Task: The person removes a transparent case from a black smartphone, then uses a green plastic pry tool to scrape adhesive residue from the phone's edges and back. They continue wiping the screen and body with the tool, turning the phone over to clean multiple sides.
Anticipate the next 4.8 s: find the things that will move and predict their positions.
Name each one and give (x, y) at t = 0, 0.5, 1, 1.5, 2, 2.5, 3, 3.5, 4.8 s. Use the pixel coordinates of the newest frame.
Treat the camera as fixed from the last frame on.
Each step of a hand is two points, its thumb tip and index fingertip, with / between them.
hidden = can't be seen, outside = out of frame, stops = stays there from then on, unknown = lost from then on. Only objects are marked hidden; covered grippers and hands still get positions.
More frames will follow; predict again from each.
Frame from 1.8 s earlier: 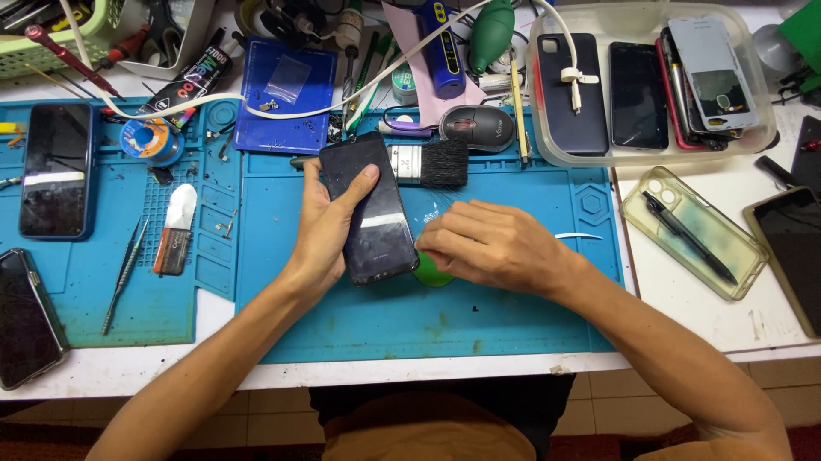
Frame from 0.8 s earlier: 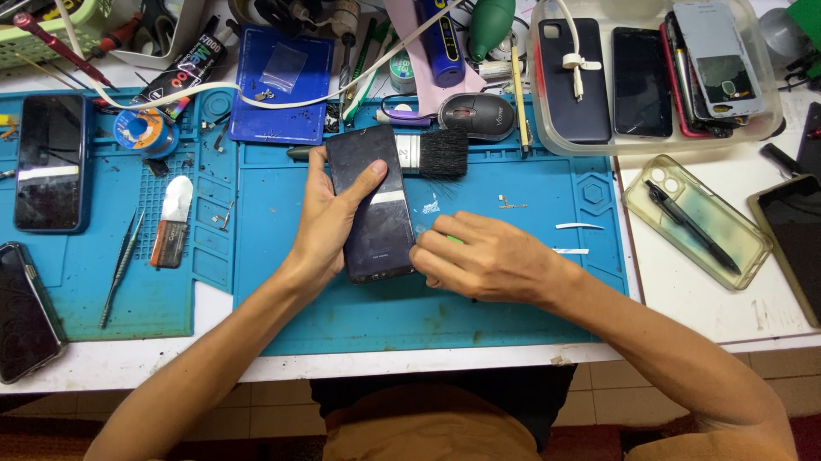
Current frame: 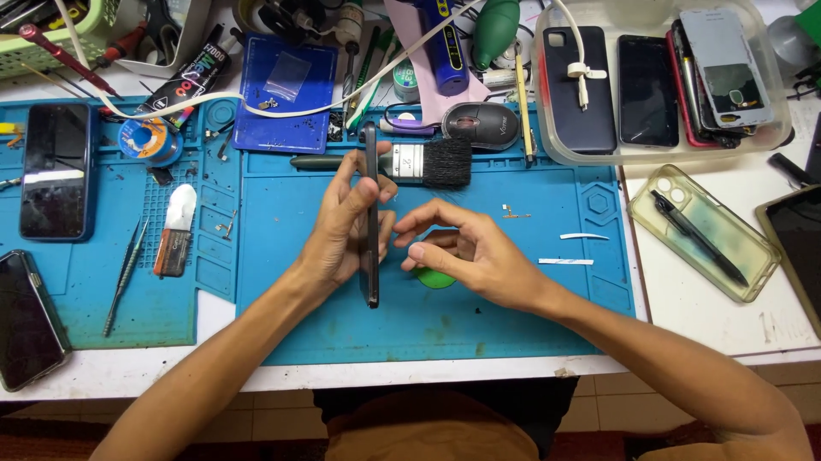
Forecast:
black smartphone: (369, 215) (343, 208) (342, 206) (360, 197) (358, 193) (359, 196) (355, 194) (367, 190) (373, 189)
left hand: (371, 178)/(389, 146) (353, 198)/(315, 151) (342, 187)/(355, 170) (374, 179)/(311, 151) (380, 173)/(317, 150) (387, 179)/(317, 149) (382, 177)/(315, 154) (407, 182)/(323, 153) (383, 163)/(331, 129)
right hand: (410, 249)/(395, 229) (395, 265)/(399, 247) (389, 272)/(390, 262) (415, 238)/(407, 233) (415, 237)/(399, 231) (418, 244)/(405, 234) (422, 234)/(413, 231) (443, 222)/(444, 225) (460, 270)/(464, 279)

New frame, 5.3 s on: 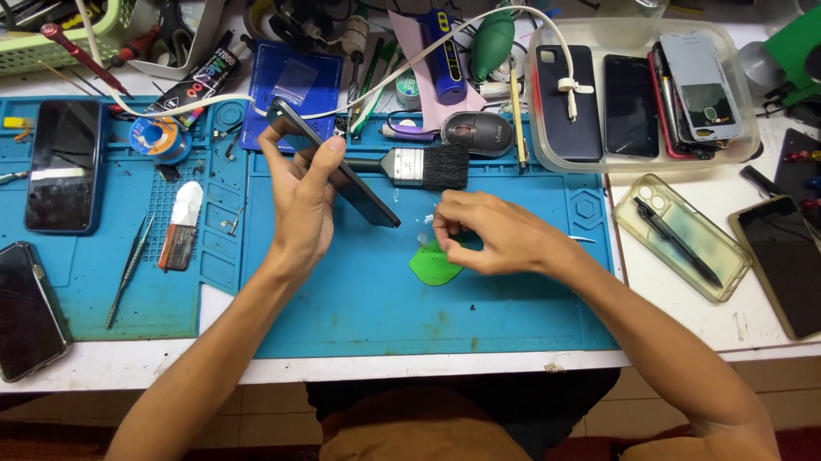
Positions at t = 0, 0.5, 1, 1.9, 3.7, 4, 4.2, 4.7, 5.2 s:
black smartphone: (333, 164) (318, 153) (327, 159) (319, 156) outside outside hidden hidden hidden
left hand: (338, 139)/(292, 119) (322, 127)/(271, 103) (332, 136)/(284, 110) (320, 127)/(284, 111) outside unknown
right hand: (443, 248)/(449, 247) (428, 231)/(424, 212) (428, 239)/(432, 237) (443, 209)/(442, 203) unknown

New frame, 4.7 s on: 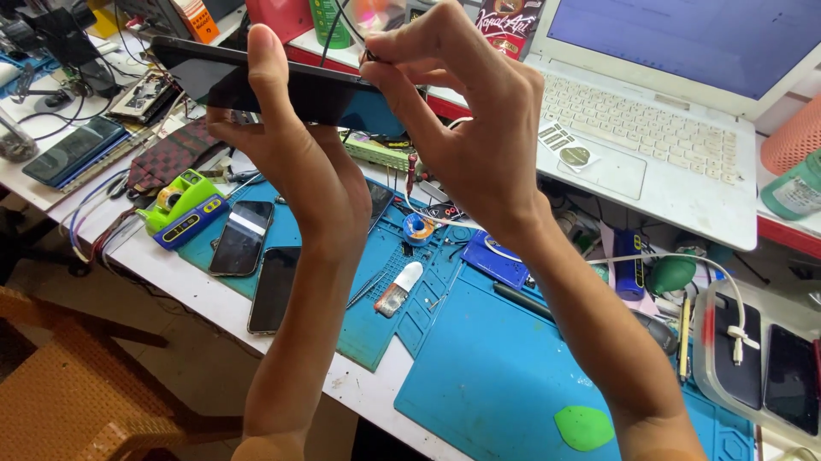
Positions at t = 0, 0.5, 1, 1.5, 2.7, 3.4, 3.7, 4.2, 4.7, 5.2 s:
black smartphone: (282, 87) (282, 87) (289, 87) (298, 83) (507, 290) (569, 344) (572, 344) (565, 349) stops
SIM ejector pin on black cord: (368, 56) (354, 53) (355, 44) (360, 43) hidden hidden hidden hidden hidden hidden
left hand: (263, 72)/(240, 69) (258, 56)/(226, 78) (252, 48)/(225, 72) (265, 50)/(233, 67) (551, 286)/(500, 235) (611, 347)/(565, 291) (613, 349)/(571, 292) (605, 351)/(565, 294) stops
right hand: (364, 72)/(384, 55) (352, 69)/(366, 60) (357, 71)/(375, 64) (361, 68)/(373, 61) (526, 337)/(525, 315) (570, 390)/(569, 373) (568, 392)/(572, 380) (572, 393)/(575, 381) (567, 388)/(562, 379) (575, 391)/(560, 389)

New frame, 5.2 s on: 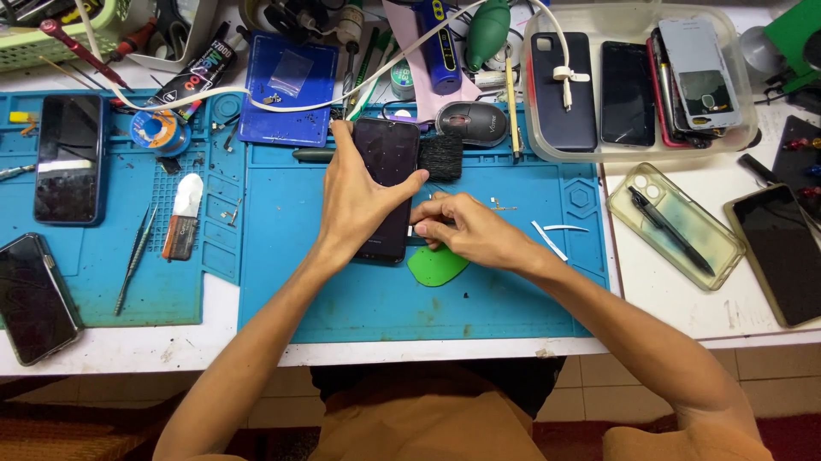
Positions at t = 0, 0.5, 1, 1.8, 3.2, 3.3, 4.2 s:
black smartphone: (384, 191) (379, 188) (395, 182) (623, 186) (369, 175) (370, 175) (376, 178)
SIM card tray: (413, 230) (412, 230) (426, 224) (694, 217) (684, 223) stops
left hand: (422, 171)/(361, 124) (417, 171)/(357, 127) (435, 162)/(374, 117) (666, 186)/(631, 128) (380, 137)/(349, 128) (385, 138)/(349, 123) (410, 151)/(354, 121)
right hand: (418, 226)/(406, 231) (418, 226)/(404, 226) (427, 227)/(427, 227) (694, 217)/(692, 217) (406, 229)/(382, 190) (404, 223)/(384, 187) (415, 226)/(400, 196)

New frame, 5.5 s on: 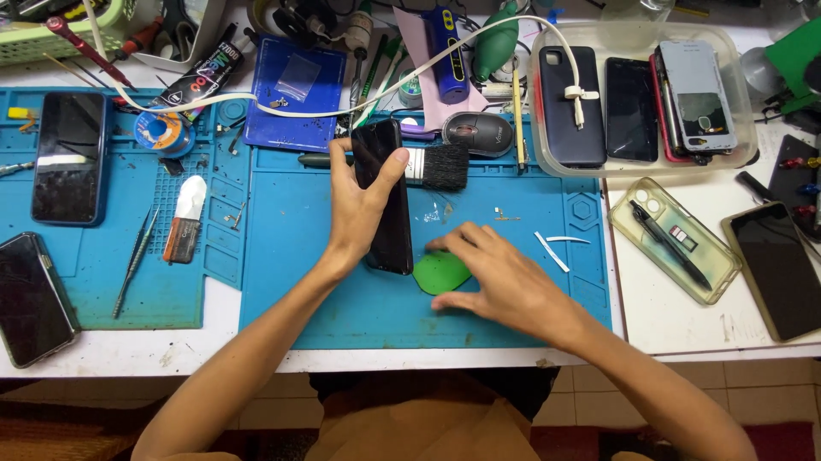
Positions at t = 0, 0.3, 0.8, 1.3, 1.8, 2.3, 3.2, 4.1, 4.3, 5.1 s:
black smartphone: (384, 197) (383, 202) (392, 211) (395, 213) (408, 230) (413, 224) (403, 228) (389, 215) stops
green plastic pry tool: (443, 271) (468, 263) (453, 248) (450, 253) (469, 232) (485, 197) (489, 202) (485, 189) stops
left hand: (403, 156)/(369, 146) (414, 170)/(368, 153) (435, 187)/(378, 161) (400, 171)/(375, 169) (422, 188)/(407, 189) (453, 225)/(400, 164) (464, 230)/(421, 170) (428, 245)/(425, 176) stops
right hand: (435, 309)/(432, 250) (446, 266)/(457, 263) (438, 243)/(434, 237) (440, 245)/(438, 249) (456, 220)/(452, 222) (465, 186)/(462, 182) (463, 196)/(457, 193) (468, 188)/(463, 187) (462, 190)/(461, 190) (455, 183)/(451, 187)

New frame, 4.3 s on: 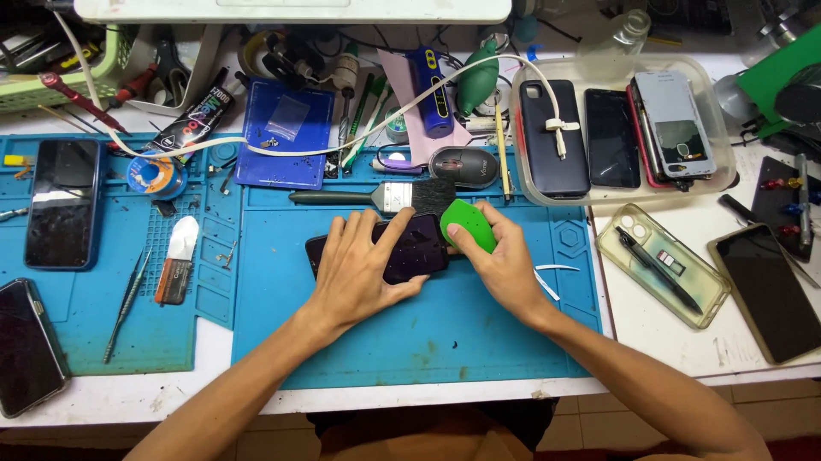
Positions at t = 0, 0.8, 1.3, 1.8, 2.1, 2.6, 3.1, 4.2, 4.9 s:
green plastic pry tool: (468, 227) (465, 222) (474, 222) (467, 225) (466, 225) (464, 219) (457, 210) (473, 229) (464, 220)
right hand: (449, 226)/(448, 225) (442, 220)/(438, 224) (452, 218)/(446, 217) (452, 221)/(449, 223) (449, 221)/(449, 229) (445, 215)/(442, 222) (438, 209)/(433, 218) (452, 224)/(446, 228) (449, 229)/(437, 233)

